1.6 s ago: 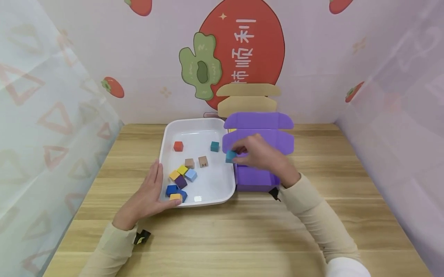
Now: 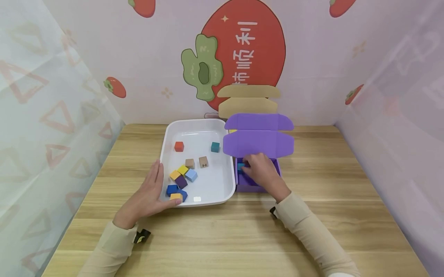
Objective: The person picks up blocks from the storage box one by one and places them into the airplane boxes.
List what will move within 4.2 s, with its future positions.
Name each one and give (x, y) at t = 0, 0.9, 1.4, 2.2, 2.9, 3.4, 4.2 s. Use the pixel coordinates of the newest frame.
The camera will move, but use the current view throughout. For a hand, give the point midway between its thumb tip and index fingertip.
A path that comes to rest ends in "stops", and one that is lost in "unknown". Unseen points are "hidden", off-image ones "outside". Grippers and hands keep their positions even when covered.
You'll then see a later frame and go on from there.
light orange block: (176, 197) (176, 197) (176, 197) (191, 181) (251, 161) (250, 168) (249, 166)
right hand: (243, 169) (180, 198) (174, 201) (189, 185) (250, 165) (251, 171) (252, 170)

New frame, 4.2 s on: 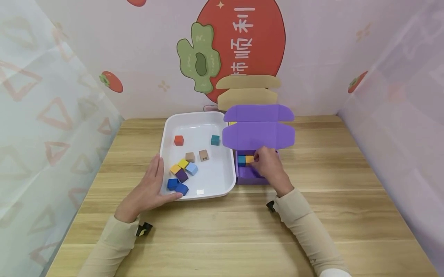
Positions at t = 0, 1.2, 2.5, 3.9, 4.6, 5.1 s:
marked wooden block: (203, 155) (203, 156) (228, 147) (242, 166) stops
right hand: (252, 164) (200, 148) (229, 152) (245, 170) (220, 158) (193, 155)

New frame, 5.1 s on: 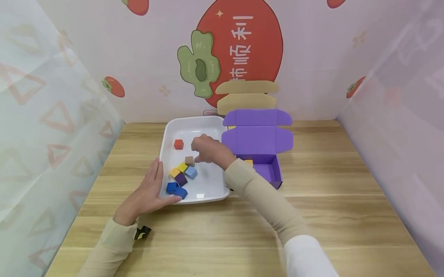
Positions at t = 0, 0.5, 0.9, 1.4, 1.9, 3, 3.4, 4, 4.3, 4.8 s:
plain wooden block: (189, 161) (189, 160) (191, 155) (208, 153) (237, 161) (241, 176) stops
right hand: (192, 158) (188, 162) (190, 157) (210, 155) (240, 164) (246, 179) (245, 181) (230, 168) (212, 159) (205, 137)

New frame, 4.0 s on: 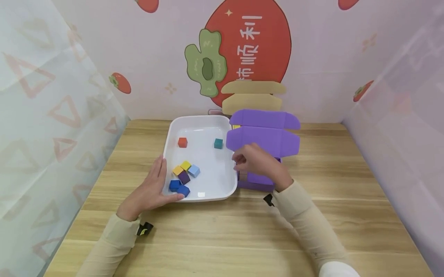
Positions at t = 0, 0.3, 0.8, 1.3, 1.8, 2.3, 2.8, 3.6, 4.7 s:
teal block: (219, 143) (219, 143) hidden hidden hidden (210, 145) (237, 151) (253, 173) hidden
right hand: (234, 168) (216, 158) (209, 136) (212, 139) (211, 138) (211, 145) (240, 154) (257, 174) (210, 160)

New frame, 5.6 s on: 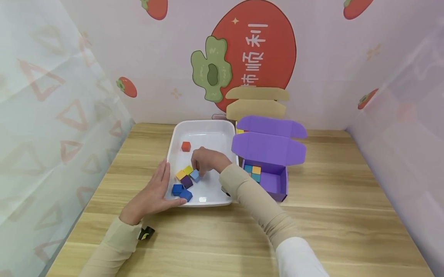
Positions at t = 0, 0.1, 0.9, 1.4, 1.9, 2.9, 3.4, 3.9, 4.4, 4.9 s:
light blue block: (195, 175) (195, 176) (229, 159) (256, 169) (258, 180) (255, 185) stops
dark blue block: (186, 195) (186, 195) (186, 195) (186, 195) (186, 195) (186, 195) (186, 195) (186, 195) (185, 195) (194, 188)
right hand: (195, 175) (195, 174) (232, 161) (259, 175) (261, 184) (261, 188) (232, 182) (191, 196) (185, 201) (196, 193)

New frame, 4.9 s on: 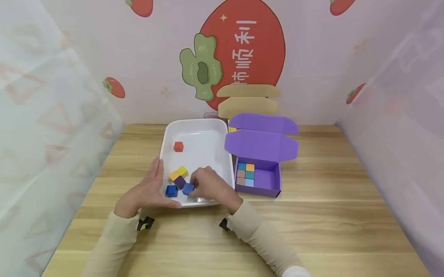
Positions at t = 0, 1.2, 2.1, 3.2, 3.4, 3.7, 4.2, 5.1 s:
dark blue block: (188, 189) (261, 167) (258, 169) stops
yellow block: (182, 171) (182, 171) (182, 171) (182, 171) (182, 171) (180, 171) (185, 165) (251, 165)
right hand: (190, 193) (263, 170) (259, 170) (184, 168) (183, 172) (181, 172) (186, 167) (254, 169)

